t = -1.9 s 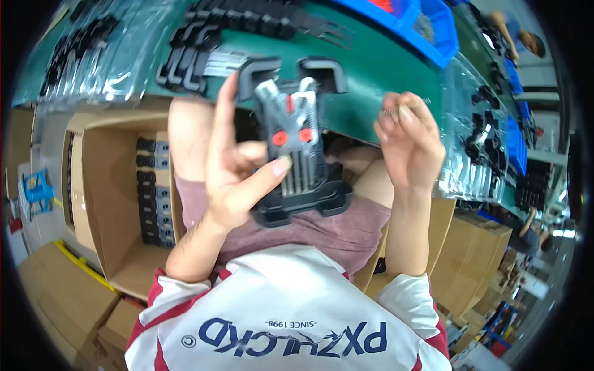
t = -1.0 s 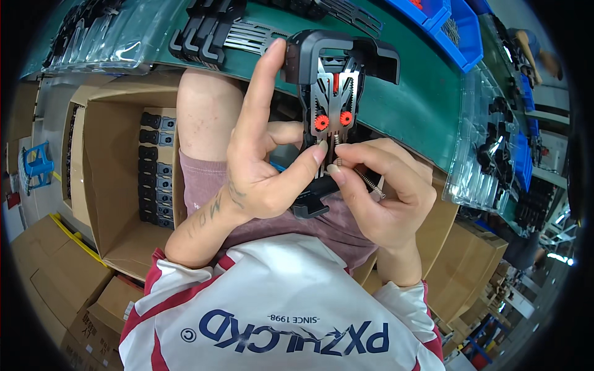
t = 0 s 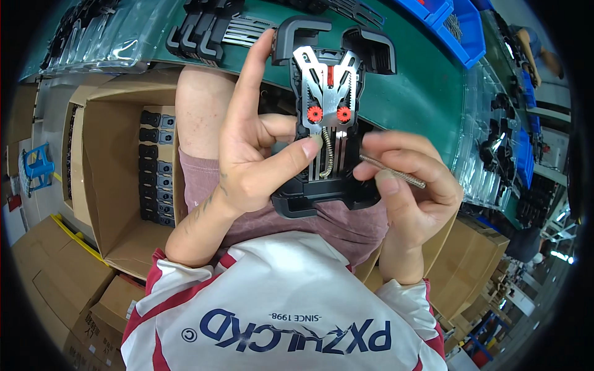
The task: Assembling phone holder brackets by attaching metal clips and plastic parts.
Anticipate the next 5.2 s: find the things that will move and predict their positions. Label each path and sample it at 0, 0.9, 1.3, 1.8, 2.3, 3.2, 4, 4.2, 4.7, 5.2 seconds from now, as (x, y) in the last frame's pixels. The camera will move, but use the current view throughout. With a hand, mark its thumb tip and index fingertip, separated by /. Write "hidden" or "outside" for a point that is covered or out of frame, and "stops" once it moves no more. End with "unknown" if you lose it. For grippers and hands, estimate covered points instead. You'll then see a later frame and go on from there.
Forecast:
black phone holder assembly with red gears: (329, 121) (330, 124) (332, 124) (347, 129) (372, 139) (388, 141) (344, 115) (329, 115) (324, 150) (337, 172)
thin metal coil spring: (328, 153) (328, 155) (333, 152) (345, 157) (363, 165) (389, 160) (359, 136) (348, 134) hidden hidden
thin metal coil spring: (393, 172) (339, 152) (341, 151) (354, 157) (367, 163) (394, 158) (364, 130) (353, 128) hidden hidden
black plastic cover plate: hidden hidden hidden hidden hidden hidden (436, 193) (439, 181) (390, 179) (368, 150)
left hand: (307, 146)/(255, 46) (309, 152)/(256, 51) (310, 150)/(259, 51) (324, 148)/(278, 51) (373, 156)/(360, 92) (381, 157)/(381, 129) (341, 143)/(336, 114) (327, 146)/(317, 118) (315, 162)/(316, 132) (328, 184)/(324, 137)
right hand: (368, 177)/(381, 148) (348, 174)/(348, 149) (348, 172)/(347, 146) (403, 176)/(417, 155) (371, 227)/(374, 230) (380, 141)/(384, 141) (440, 227)/(437, 172) (413, 202)/(448, 142) (336, 173)/(401, 126) (337, 168)/(355, 120)

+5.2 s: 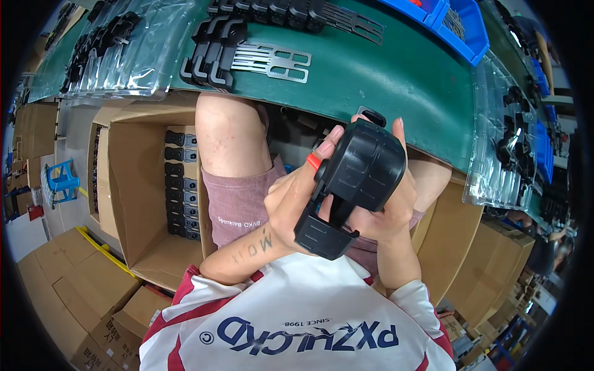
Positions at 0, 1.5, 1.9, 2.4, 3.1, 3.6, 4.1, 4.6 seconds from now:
black phone holder assembly with red gears: (345, 185) (344, 149) (371, 191) (372, 141) (296, 173) (224, 136) (324, 125) (510, 34)
black plastic cover plate: (373, 162) (344, 169) (375, 175) hidden hidden hidden hidden hidden
left hand: (339, 198)/(331, 153) (327, 174)/(326, 140) (369, 193)/(367, 165) (376, 178)/(337, 89) (333, 198)/(303, 94) (269, 141)/(211, 68) (350, 153)/(300, 42) (147, 174)/(172, 141)
right hand: (347, 182)/(357, 135) (342, 162)/(357, 154) (354, 200)/(374, 167) (377, 137)/(401, 93) (322, 154)/(356, 83) (259, 240)/(302, 123) (342, 231)/(381, 113) (511, 40)/(520, 50)

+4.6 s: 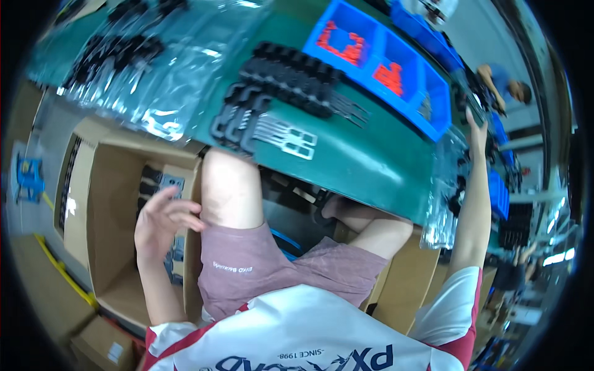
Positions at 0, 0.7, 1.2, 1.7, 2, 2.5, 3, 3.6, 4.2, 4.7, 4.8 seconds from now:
black base plate with round hole: hidden hidden (197, 214) (181, 211) (174, 212) (341, 223) (357, 237) (350, 233) (348, 231) stops
small red plastic button: hidden hidden hidden hidden hidden (374, 210) (369, 226) (357, 220) (356, 216) stops
black corner claw with toothed metal arm: hidden hidden hidden hidden hidden hidden hidden (460, 201) (438, 214) (365, 215) (364, 215)
left hand: (157, 212)/(184, 185) (186, 217)/(177, 203) (193, 216)/(193, 212) (177, 215)/(177, 208) (167, 216)/(165, 190) (334, 230)/(344, 207) (354, 249)/(364, 221) (351, 244)/(357, 219) (346, 237)/(350, 212) (334, 222)/(344, 206) (331, 221)/(344, 206)
right hand: (474, 112)/(480, 117) (393, 54)/(410, 41) (347, 32)/(351, 32) (345, 30)/(349, 32) (375, 56)/(373, 53) (369, 212)/(371, 197) (368, 226)/(376, 211) (455, 201)/(463, 197) (440, 208)/(443, 199) (377, 216)/(379, 202) (378, 216)/(381, 201)

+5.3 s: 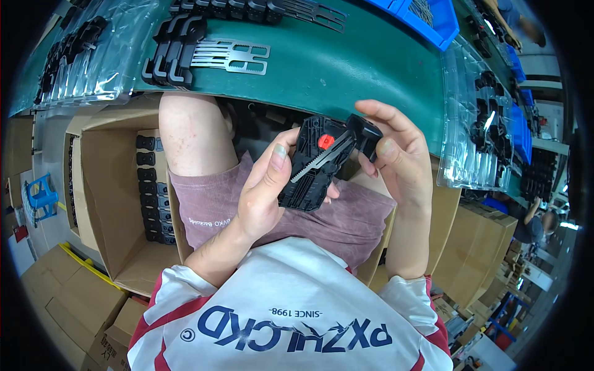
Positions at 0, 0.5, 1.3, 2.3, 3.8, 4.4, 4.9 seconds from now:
black base plate with round hole: (316, 163) (307, 161) (74, 54) (282, 142) (288, 181) (187, 163) (243, 127)
small red plastic button: (326, 141) (317, 139) (65, 36) (296, 119) (305, 159) (180, 132) (237, 88)
black corner claw with toothed metal arm: (347, 144) (339, 141) (75, 17) (339, 127) (331, 170) (196, 112) (256, 69)
black corner claw with toothed metal arm: hidden hidden (287, 141) (403, 68) (289, 140) (159, 125) (213, 73)
wide black clamp with slotted metal plate: (206, 54) (206, 54) (206, 54) (206, 54) (206, 54) (198, 52) (316, 131)
left hand: (276, 147)/(317, 130) (275, 143)/(310, 127) (72, 43)/(78, 42) (281, 142)/(286, 108) (287, 168)/(286, 170) (177, 145)/(189, 140) (227, 110)/(237, 120)
right hand: (370, 144)/(364, 104) (360, 147)/(358, 89) (293, 155)/(297, 87) (412, 94)/(415, 55) (303, 142)/(285, 107) (196, 83)/(190, 55) (329, 179)/(335, 169)

